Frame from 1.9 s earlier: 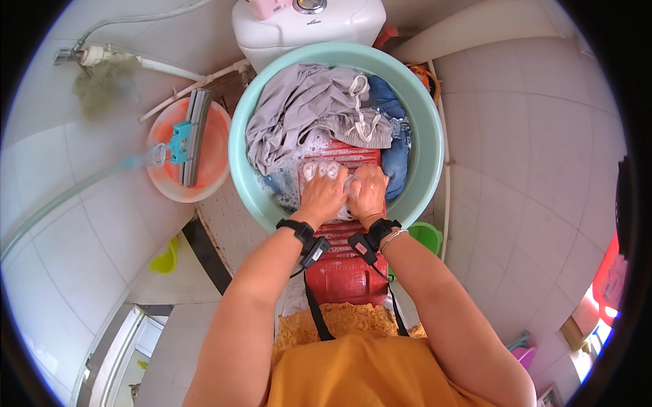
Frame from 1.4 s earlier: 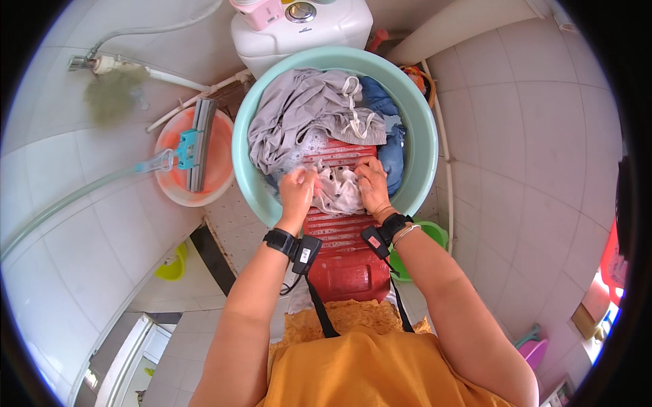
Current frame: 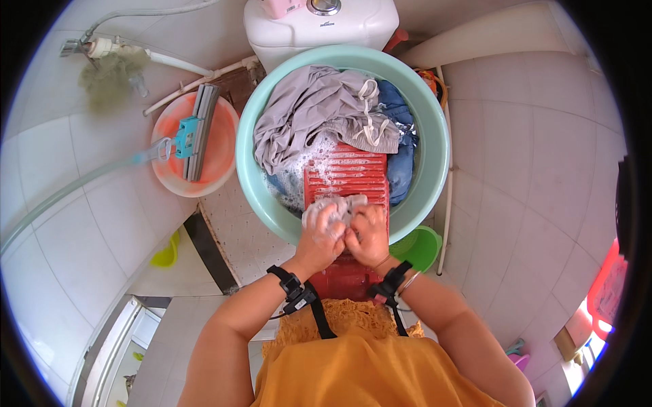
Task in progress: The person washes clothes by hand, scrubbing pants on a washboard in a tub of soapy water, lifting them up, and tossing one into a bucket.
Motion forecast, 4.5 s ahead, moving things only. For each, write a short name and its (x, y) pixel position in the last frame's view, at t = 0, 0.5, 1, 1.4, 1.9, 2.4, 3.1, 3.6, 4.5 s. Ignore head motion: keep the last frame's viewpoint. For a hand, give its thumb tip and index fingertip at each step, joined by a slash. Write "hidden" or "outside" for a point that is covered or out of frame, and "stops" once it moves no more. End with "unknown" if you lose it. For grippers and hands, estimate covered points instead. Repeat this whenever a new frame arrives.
pink polka-dot pants: (336, 211) (341, 212) (341, 195) (344, 173) (343, 176) (344, 176) (336, 176) (342, 183) (335, 215)
left hand: (345, 227)/(342, 213) (342, 244)/(344, 224) (348, 225)/(349, 203) (347, 178)/(346, 160) (344, 173)/(340, 152) (343, 172)/(342, 160) (342, 192)/(337, 174) (342, 180)/(337, 166) (348, 226)/(346, 215)
right hand: (345, 228)/(348, 220) (347, 234)/(350, 224) (358, 208)/(361, 194) (356, 161)/(363, 152) (349, 164)/(355, 154) (355, 161)/(358, 156) (349, 173)/(353, 161) (351, 169)/(355, 165) (349, 223)/(348, 218)

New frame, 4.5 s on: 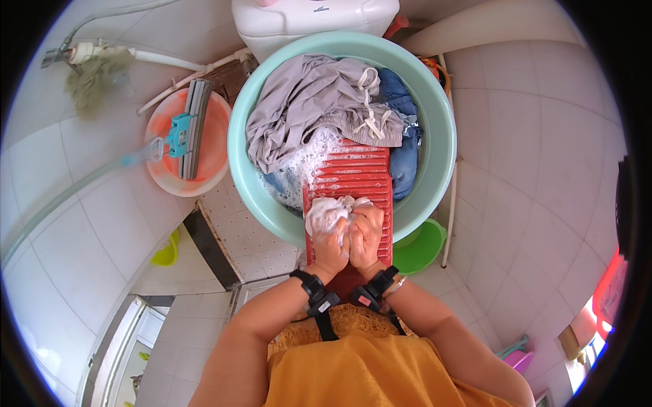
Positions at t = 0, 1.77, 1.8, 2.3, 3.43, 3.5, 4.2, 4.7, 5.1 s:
pink polka-dot pants: (336, 214) (348, 207) (350, 206) (330, 201) hidden hidden (348, 194) (341, 189) (352, 191)
left hand: (350, 225)/(347, 213) (265, 232)/(278, 210) (261, 231)/(276, 213) (301, 242)/(296, 184) unknown
right hand: (351, 222)/(350, 216) (441, 204)/(438, 203) (445, 208)/(442, 205) (378, 208)/(367, 187) unknown

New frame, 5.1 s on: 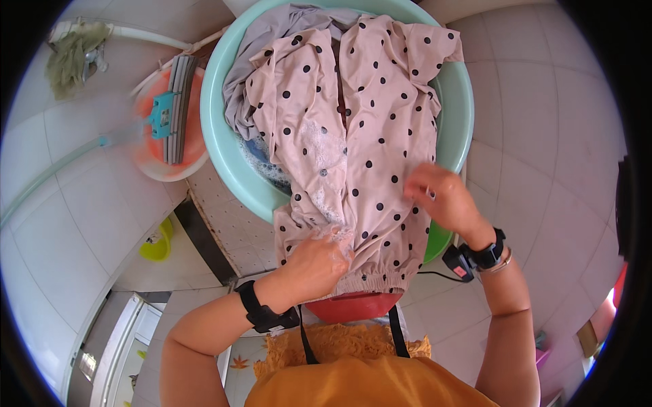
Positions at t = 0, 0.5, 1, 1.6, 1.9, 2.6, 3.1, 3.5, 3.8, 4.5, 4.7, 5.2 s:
pink polka-dot pants: (354, 163) (350, 170) (357, 177) (390, 186) (380, 189) (387, 188) (385, 189) (387, 190) (381, 182) stops
left hand: (333, 264)/(345, 253) (349, 284)/(355, 280) (361, 284)/(360, 283) (350, 249)/(356, 236) (361, 246)/(372, 203) (368, 259)/(371, 213) (371, 254)/(374, 208) (371, 249)/(372, 203) (362, 254)/(361, 220) (367, 235)/(367, 190) (358, 233)/(358, 194) (340, 229)/(358, 204)
right hand: (413, 195)/(414, 187) (375, 109)/(369, 101) (375, 128)/(359, 119) (358, 91)/(368, 85) (350, 122)/(344, 104) (342, 143)/(341, 137) (349, 107)/(354, 101) (352, 138)/(351, 131) (346, 186)/(345, 178) (348, 116)/(346, 105) (352, 179)/(339, 170) (401, 107)/(382, 96)

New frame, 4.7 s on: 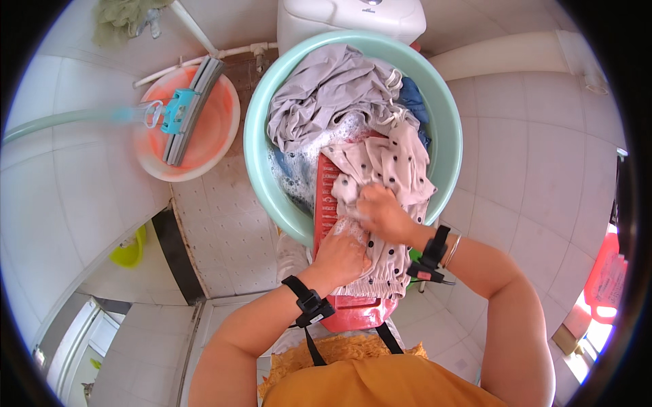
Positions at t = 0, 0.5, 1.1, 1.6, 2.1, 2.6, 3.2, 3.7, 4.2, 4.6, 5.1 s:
left hand: (362, 247)/(365, 213) (348, 242)/(367, 221) (365, 257)/(384, 232) (362, 252)/(368, 218) (362, 252)/(368, 219) (357, 249)/(363, 217) (361, 215)/(358, 190) (330, 191)/(330, 197) (359, 266)/(356, 231) (364, 272)/(360, 229) (363, 271)/(363, 230)
right hand: (360, 200)/(351, 190) (411, 145)/(396, 133) (373, 123)/(385, 125) (352, 136)/(353, 127) (362, 161)/(362, 146) (356, 164)/(360, 159) (399, 140)/(397, 136) (374, 135)/(382, 132) (352, 221)/(347, 205) (345, 205)/(339, 195) (349, 209)/(349, 200)

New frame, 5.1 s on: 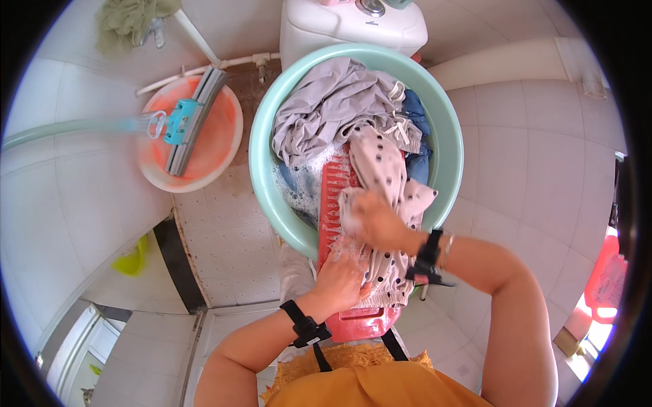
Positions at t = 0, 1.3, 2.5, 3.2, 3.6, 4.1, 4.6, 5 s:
pink polka-dot pants: (385, 219) (390, 212) (380, 217) (384, 224) (376, 217) (388, 218) (399, 224) (403, 225)
left hand: (367, 283)/(366, 243) (357, 278)/(368, 237) (362, 279)/(384, 243) (345, 217)/(330, 198) (343, 225)/(335, 215) (350, 262)/(359, 256) (375, 214)/(413, 185) (373, 207)/(379, 196)
right hand: (353, 222)/(353, 213) (427, 173)/(429, 152) (393, 172)/(398, 164) (450, 135)/(460, 143) (387, 238)/(383, 205) (392, 246)/(389, 240) (409, 253)/(405, 246) (461, 209)/(443, 196)

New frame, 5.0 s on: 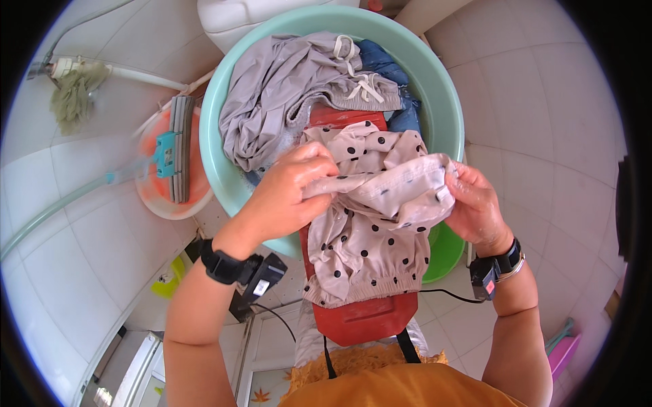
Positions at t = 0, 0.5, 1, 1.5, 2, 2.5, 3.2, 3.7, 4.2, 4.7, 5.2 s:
pink polka-dot pants: (372, 209) (371, 201) (377, 197) (385, 204) (370, 199) (359, 214) (363, 226) (357, 231) (354, 175) (373, 189) (366, 197)
left hand: (330, 196)/(332, 181) (341, 176)/(343, 142) (350, 210)/(380, 159) (398, 228)/(396, 162) (348, 241)/(339, 187) (374, 250)/(358, 201) (370, 249)/(360, 214) (366, 253)/(360, 221) (367, 270)/(372, 229) (372, 256)/(374, 214) (376, 262)/(368, 217)
right hand: (450, 169)/(422, 157) (446, 154)/(415, 131) (417, 163)/(396, 129) (451, 158)/(421, 102) (422, 101)/(416, 81) (344, 151)/(340, 131) (353, 206)/(344, 193) (351, 219)/(346, 209) (374, 61)/(372, 49) (355, 121)/(351, 102) (342, 140)/(331, 124)

